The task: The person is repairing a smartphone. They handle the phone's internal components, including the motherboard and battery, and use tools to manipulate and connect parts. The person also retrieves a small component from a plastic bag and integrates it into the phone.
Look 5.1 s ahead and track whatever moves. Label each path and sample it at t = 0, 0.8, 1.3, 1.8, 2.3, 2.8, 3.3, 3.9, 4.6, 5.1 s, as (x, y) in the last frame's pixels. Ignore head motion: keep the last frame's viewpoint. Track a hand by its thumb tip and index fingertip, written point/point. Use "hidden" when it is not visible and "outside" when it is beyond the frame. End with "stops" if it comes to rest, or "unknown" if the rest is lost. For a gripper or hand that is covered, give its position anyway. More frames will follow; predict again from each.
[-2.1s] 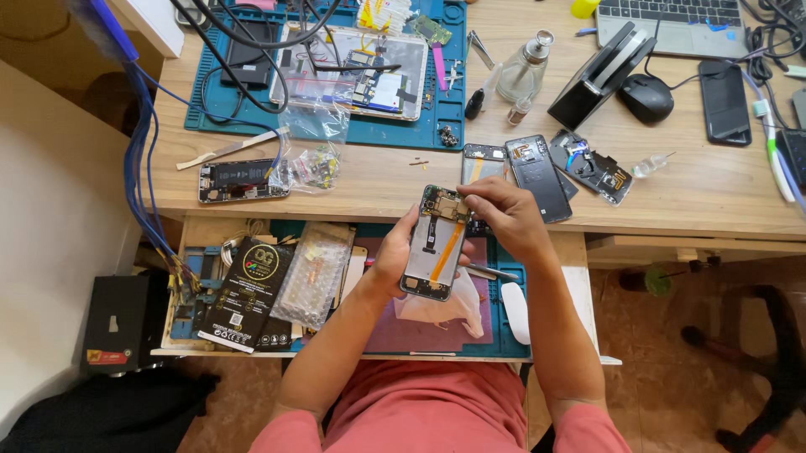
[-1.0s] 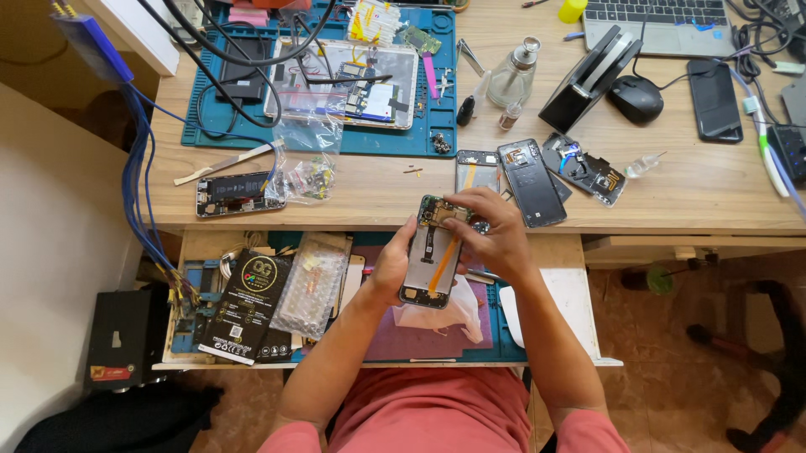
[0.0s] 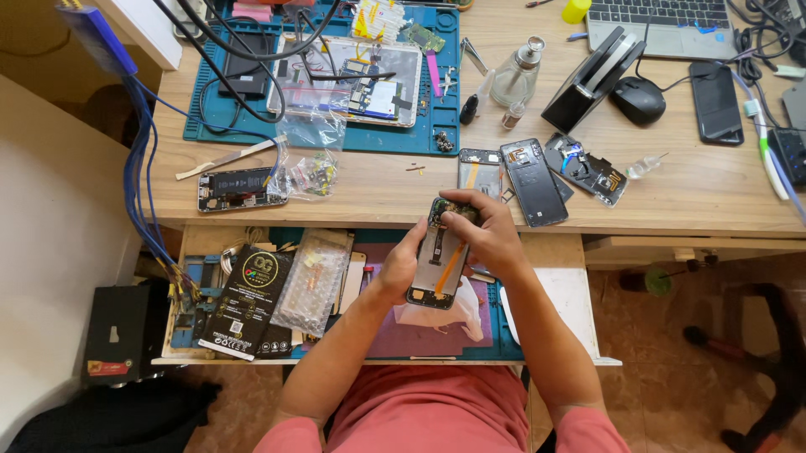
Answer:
left hand: (429, 223)/(462, 235) (428, 215)/(462, 233) (425, 215)/(463, 233) (423, 215)/(461, 233) (417, 213)/(457, 229) (419, 212)/(461, 229) (418, 213)/(458, 227) (427, 219)/(467, 241) (432, 221)/(463, 233) (423, 216)/(452, 218)
right hand: (448, 211)/(444, 191) (447, 210)/(445, 196) (447, 209)/(442, 190) (446, 213)/(449, 186) (450, 218)/(455, 198) (449, 216)/(455, 199) (446, 215)/(451, 198) (453, 219)/(449, 203) (453, 213)/(453, 189) (464, 207)/(457, 199)

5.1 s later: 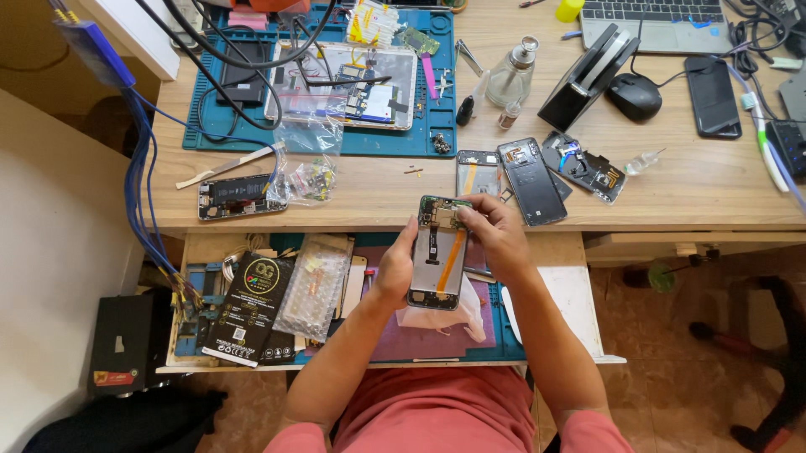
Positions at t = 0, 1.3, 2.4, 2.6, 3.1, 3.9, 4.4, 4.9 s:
opened smartphone frame with orange flex cable: (440, 253) (439, 252) (452, 261) (446, 247) (442, 238) (444, 241) (428, 236) (429, 236)
small green motherboard with metal shields: (446, 214) (448, 211) (457, 219) (457, 211) (456, 203) (463, 206) (496, 180) (489, 180)
left hand: (421, 220)/(451, 221) (411, 211)/(428, 208) (418, 220)/(426, 234) (413, 220)/(421, 234) (430, 227)/(437, 242) (429, 227)/(437, 242) (413, 221)/(420, 236) (419, 218)/(422, 233)
right hand: (463, 209)/(455, 201) (463, 208)/(455, 190) (476, 215)/(464, 196) (477, 212)/(470, 189) (466, 206)/(473, 190) (469, 211)/(479, 196) (509, 183)/(514, 172) (499, 176)/(500, 169)

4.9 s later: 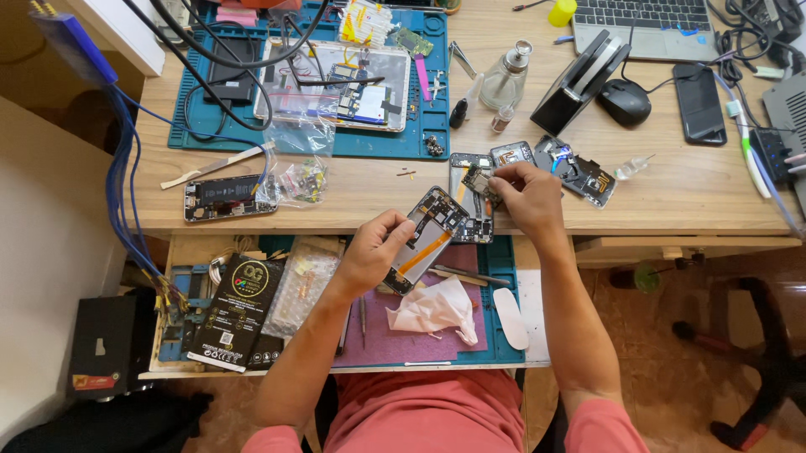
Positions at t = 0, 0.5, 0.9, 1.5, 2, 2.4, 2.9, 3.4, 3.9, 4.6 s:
opened smartphone frame with orange flex cable: (422, 240) (429, 248) (430, 255) (435, 268) (434, 257) (436, 255) (439, 257) (441, 258) (440, 261) (429, 275)
left hand: (411, 222)/(415, 237) (428, 235)/(425, 247) (434, 242)/(428, 254) (428, 254)/(431, 234) (432, 252)/(437, 242) (438, 254)/(444, 253) (437, 257)/(448, 253) (440, 261)/(460, 254) (434, 257)/(457, 251) (433, 256)/(450, 248)
right hand: (491, 179)/(493, 173) (444, 237)/(446, 231) (434, 246)/(439, 243) (469, 226)/(465, 225) (470, 240)/(460, 238) (475, 244)/(466, 244) (470, 249)/(465, 248) (472, 251)/(463, 250) (475, 252)/(462, 251) (465, 249)/(458, 248)

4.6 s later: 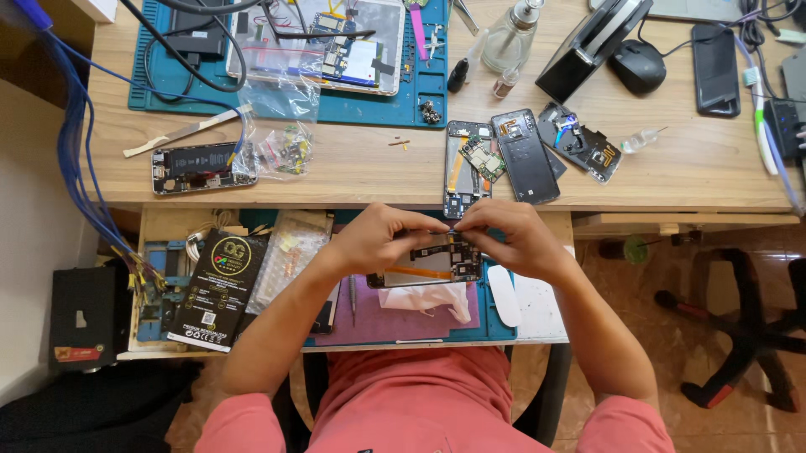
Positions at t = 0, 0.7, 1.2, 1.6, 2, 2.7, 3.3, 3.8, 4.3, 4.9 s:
opened smartphone frame with orange flex cable: (424, 259) (424, 267) (427, 266) (432, 261) (443, 235) (439, 239) (444, 250) stops
left hand: (429, 239)/(448, 231) (428, 239)/(446, 229) (429, 241)/(448, 228) (430, 237)/(448, 223) (427, 218)/(436, 195) (421, 214)/(428, 215) (417, 208)/(472, 226) (419, 209)/(466, 223) stops
right hand: (463, 232)/(456, 232) (465, 229)/(452, 228) (466, 229)/(454, 230) (470, 221)/(458, 214) (465, 218)/(477, 166) (460, 220)/(463, 178) (457, 222)/(449, 183) (450, 214)/(451, 179) (429, 221)/(430, 213) (430, 219)/(432, 215)

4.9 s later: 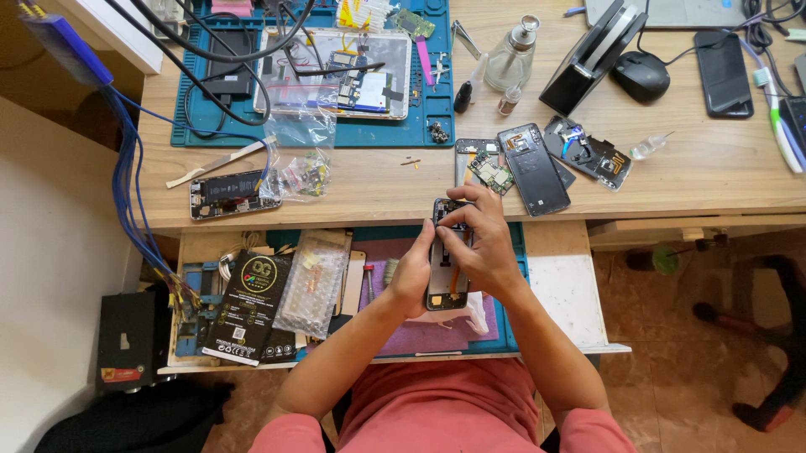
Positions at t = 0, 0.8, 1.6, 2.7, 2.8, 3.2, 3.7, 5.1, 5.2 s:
left hand: (428, 218)/(472, 230) (431, 223)/(469, 224) (433, 225)/(468, 220) (437, 227)/(469, 247) (436, 228)/(469, 249) (439, 229)/(468, 250) (438, 228)/(469, 245) (435, 229)/(459, 245) (436, 230)/(459, 245)
right hand: (441, 229)/(442, 224) (442, 230)/(443, 225) (449, 226)/(453, 228) (453, 229)/(462, 191) (452, 229)/(461, 191) (453, 232)/(461, 190) (451, 232)/(460, 190) (448, 233)/(453, 183) (448, 234)/(453, 181)

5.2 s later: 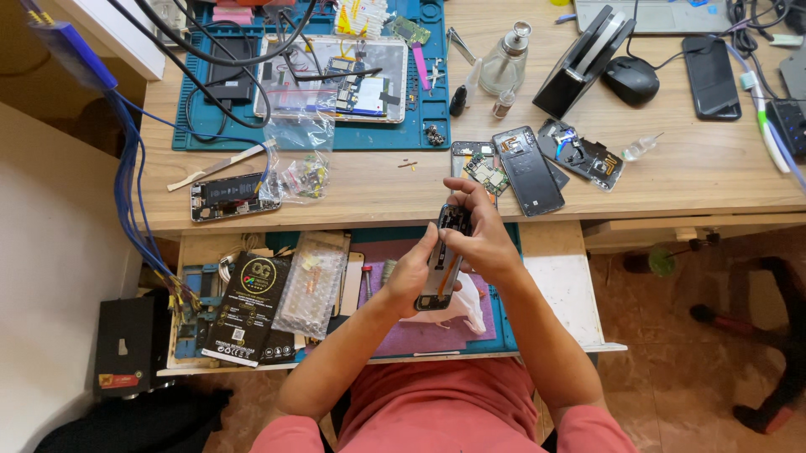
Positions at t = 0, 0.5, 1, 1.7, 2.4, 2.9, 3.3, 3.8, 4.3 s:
opened smartphone frame with orange flex cable: (443, 257) (443, 257) (444, 259) (438, 266) (443, 228) stops
left hand: (432, 229)/(455, 244) (429, 218)/(460, 242) (427, 215)/(467, 238) (451, 219)/(481, 253) (442, 220)/(461, 201) (443, 213)/(461, 205) (447, 216)/(470, 206) (447, 214)/(472, 203) (450, 212)/(471, 197)
right hand: (445, 233)/(449, 181) (444, 231)/(453, 176) (448, 225)/(440, 196) (459, 223)/(451, 226) (474, 207)/(470, 206) (477, 212)/(470, 209) (480, 216)/(477, 211) (482, 213)/(479, 209) (487, 213)/(483, 207)

